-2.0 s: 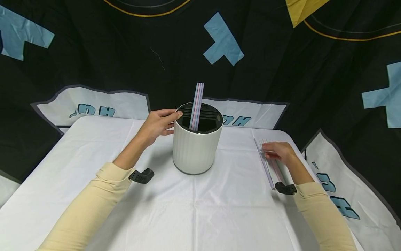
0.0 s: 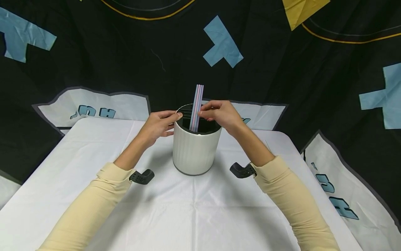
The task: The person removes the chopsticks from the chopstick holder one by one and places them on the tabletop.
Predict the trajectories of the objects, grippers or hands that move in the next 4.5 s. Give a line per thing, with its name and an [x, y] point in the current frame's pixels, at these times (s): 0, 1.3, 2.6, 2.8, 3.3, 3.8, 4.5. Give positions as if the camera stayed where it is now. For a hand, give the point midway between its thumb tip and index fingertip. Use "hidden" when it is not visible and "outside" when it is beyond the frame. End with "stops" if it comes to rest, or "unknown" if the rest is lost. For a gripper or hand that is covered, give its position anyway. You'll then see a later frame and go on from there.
purple straw-like chopstick: [199, 111] [262, 94] [261, 159] [260, 162] [259, 164] stops
right hand: [200, 112] [266, 78] [258, 146] [258, 147] [258, 150] [257, 150] [260, 140]

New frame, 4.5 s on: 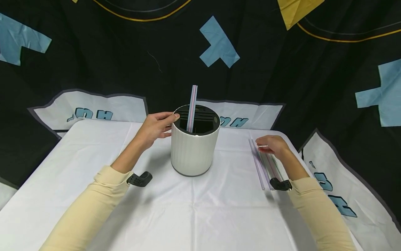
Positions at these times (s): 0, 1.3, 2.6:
blue straw-like chopstick: [194, 112] [193, 112] [260, 82]
right hand: [257, 140] [193, 114] [266, 67]

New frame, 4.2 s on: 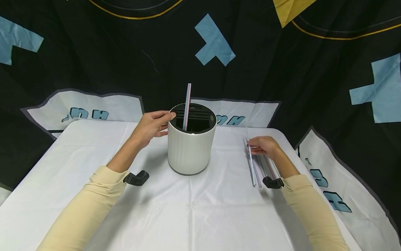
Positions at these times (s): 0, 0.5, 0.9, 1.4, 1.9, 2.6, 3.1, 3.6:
pink straw-like chopstick: [188, 109] [188, 109] [188, 109] [188, 109] [188, 109] [188, 109] [189, 109] [215, 82]
right hand: [249, 143] [248, 146] [248, 146] [251, 145] [241, 123] [191, 109] [190, 110] [221, 70]

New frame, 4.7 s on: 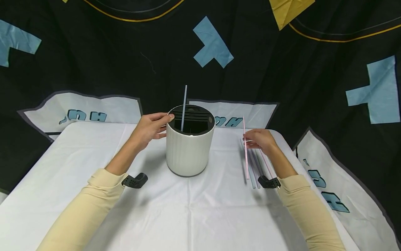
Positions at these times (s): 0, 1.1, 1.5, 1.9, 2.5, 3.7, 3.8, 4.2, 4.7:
pink straw-like chopstick: [246, 149] [245, 162] [244, 163] stops
blue straw-like chopstick: [184, 111] [184, 111] [184, 111] [184, 111] [184, 111] [184, 111] [185, 111] [188, 107] [228, 78]
right hand: [245, 135] [243, 147] [244, 149] [243, 149] [246, 148] [188, 113] [186, 113] [187, 109] [232, 67]

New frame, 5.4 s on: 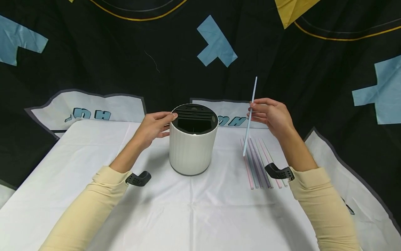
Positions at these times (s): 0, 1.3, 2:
blue straw-like chopstick: [250, 116] [242, 163] [243, 162]
right hand: [253, 103] [242, 148] [246, 149]

